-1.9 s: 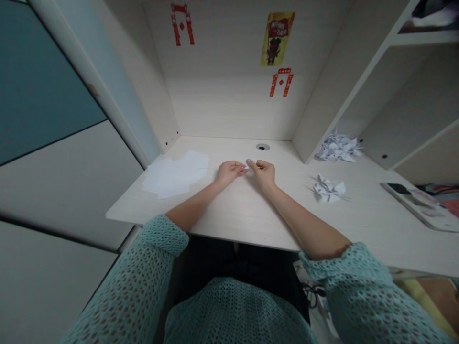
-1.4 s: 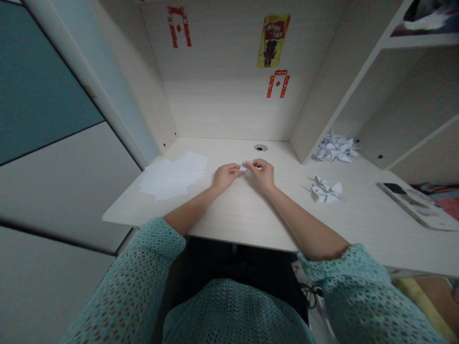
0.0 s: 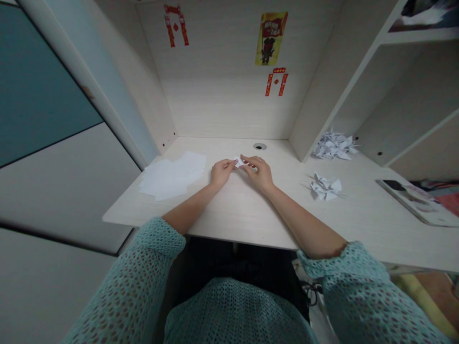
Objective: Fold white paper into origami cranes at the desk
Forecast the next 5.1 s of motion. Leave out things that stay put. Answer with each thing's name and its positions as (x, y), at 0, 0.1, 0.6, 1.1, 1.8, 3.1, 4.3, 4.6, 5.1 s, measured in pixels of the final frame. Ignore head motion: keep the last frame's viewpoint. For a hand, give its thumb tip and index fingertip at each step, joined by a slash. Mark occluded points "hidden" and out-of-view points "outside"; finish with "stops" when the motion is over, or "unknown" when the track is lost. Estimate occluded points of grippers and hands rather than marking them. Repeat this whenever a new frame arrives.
left hand: (237, 161)/(237, 166) (237, 161)/(238, 166) (234, 159)/(237, 165) (238, 162)/(240, 166) (234, 160)/(237, 166) (241, 164)/(237, 155) (245, 169)/(244, 161) stops
right hand: (242, 167)/(241, 157) (241, 168)/(242, 159) (244, 164)/(243, 159) (249, 164)/(248, 161) (247, 169)/(239, 169) (242, 165)/(241, 167) (245, 166)/(241, 162) stops

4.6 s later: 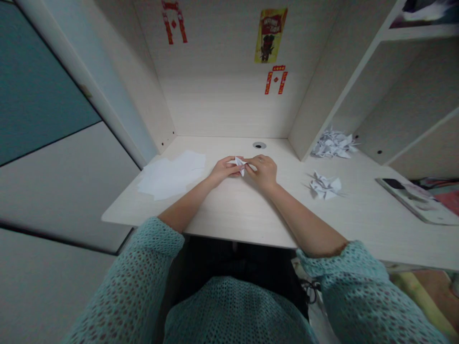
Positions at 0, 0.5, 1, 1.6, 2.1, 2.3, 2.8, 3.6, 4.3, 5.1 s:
left hand: (244, 168)/(243, 159) (241, 168)/(241, 159) (239, 170)/(240, 160) (239, 170)/(240, 160) (240, 169)/(242, 159) (239, 168)/(240, 157) (238, 166)/(238, 155) (235, 162)/(236, 153) (238, 167)/(237, 154) (239, 171)/(243, 153)

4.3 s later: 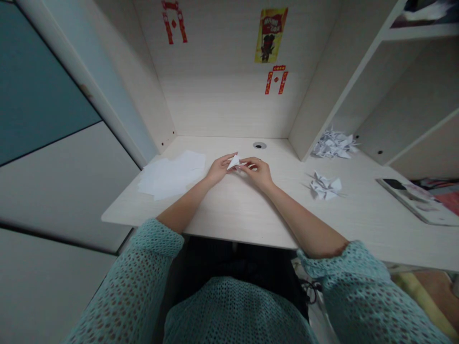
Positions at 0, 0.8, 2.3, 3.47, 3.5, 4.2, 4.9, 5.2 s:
partly folded white origami paper: (234, 162) (240, 165) (239, 160) (244, 163) (244, 163) (242, 164) stops
left hand: (238, 167)/(237, 154) (239, 171)/(243, 153) (240, 164)/(238, 156) (241, 169)/(247, 163) (241, 169)/(247, 163) (238, 170)/(250, 168) (240, 165)/(239, 151) (238, 165)/(237, 152)

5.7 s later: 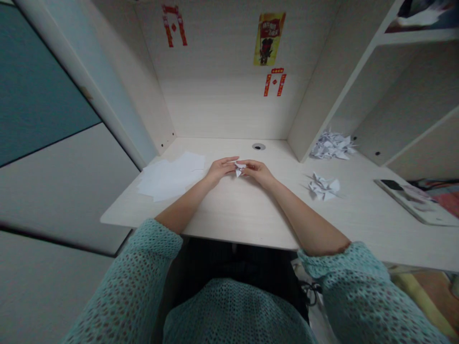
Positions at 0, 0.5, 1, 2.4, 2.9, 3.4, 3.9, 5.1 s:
left hand: (238, 167)/(239, 158) (238, 167)/(239, 160) (238, 167)/(238, 160) (240, 167)/(239, 167) (240, 166)/(238, 171) (239, 163)/(239, 167) (233, 158)/(237, 160) (236, 160)/(238, 161)
right hand: (241, 171)/(237, 163) (240, 172)/(235, 166) (244, 165)/(243, 163) (242, 165)/(242, 162) (239, 167)/(239, 164) (237, 169)/(243, 177) (236, 170)/(241, 176) (236, 169)/(240, 174)

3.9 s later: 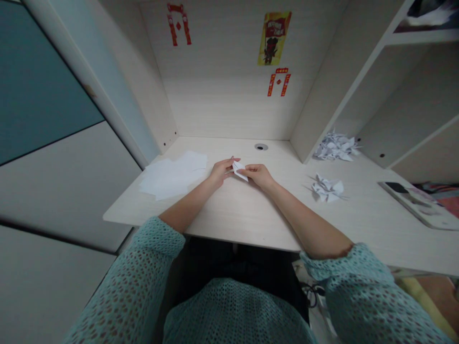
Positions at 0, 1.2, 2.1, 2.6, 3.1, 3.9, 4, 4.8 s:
partly folded white origami paper: (239, 169) (239, 168) (238, 168) (246, 161) (238, 158) (238, 159) (237, 159) (240, 166)
left hand: (235, 158)/(239, 160) (238, 160)/(241, 161) (227, 152)/(234, 156) (245, 164)/(245, 163) (238, 158)/(241, 161) (238, 159)/(240, 162) (238, 159)/(240, 162) (242, 161)/(243, 165)
right hand: (238, 170)/(243, 176) (239, 169)/(242, 174) (238, 170)/(243, 176) (248, 162)/(249, 165) (241, 167)/(241, 159) (242, 169)/(240, 159) (242, 168)/(240, 159) (242, 167)/(244, 164)

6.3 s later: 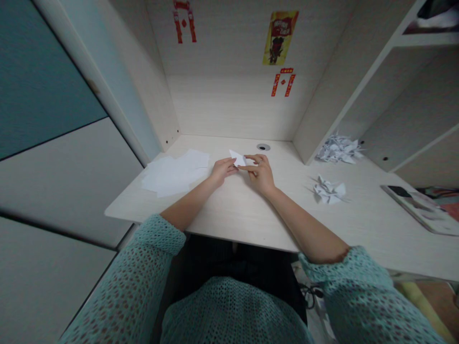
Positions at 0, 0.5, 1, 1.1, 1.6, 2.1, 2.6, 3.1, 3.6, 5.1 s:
left hand: (237, 160)/(238, 160) (237, 159)/(239, 160) (243, 165)/(238, 155) (243, 165)/(239, 155) (243, 164)/(240, 155) (244, 165)/(242, 158) (241, 165)/(240, 154) (242, 166)/(241, 157) (243, 168)/(242, 161) (245, 169)/(244, 165)
right hand: (251, 170)/(238, 167) (245, 168)/(243, 165) (243, 168)/(244, 169) (242, 169)/(243, 169) (243, 167)/(244, 169) (247, 166)/(247, 161) (243, 166)/(242, 167) (245, 167)/(244, 166) (247, 167)/(243, 158) (253, 164)/(250, 159)

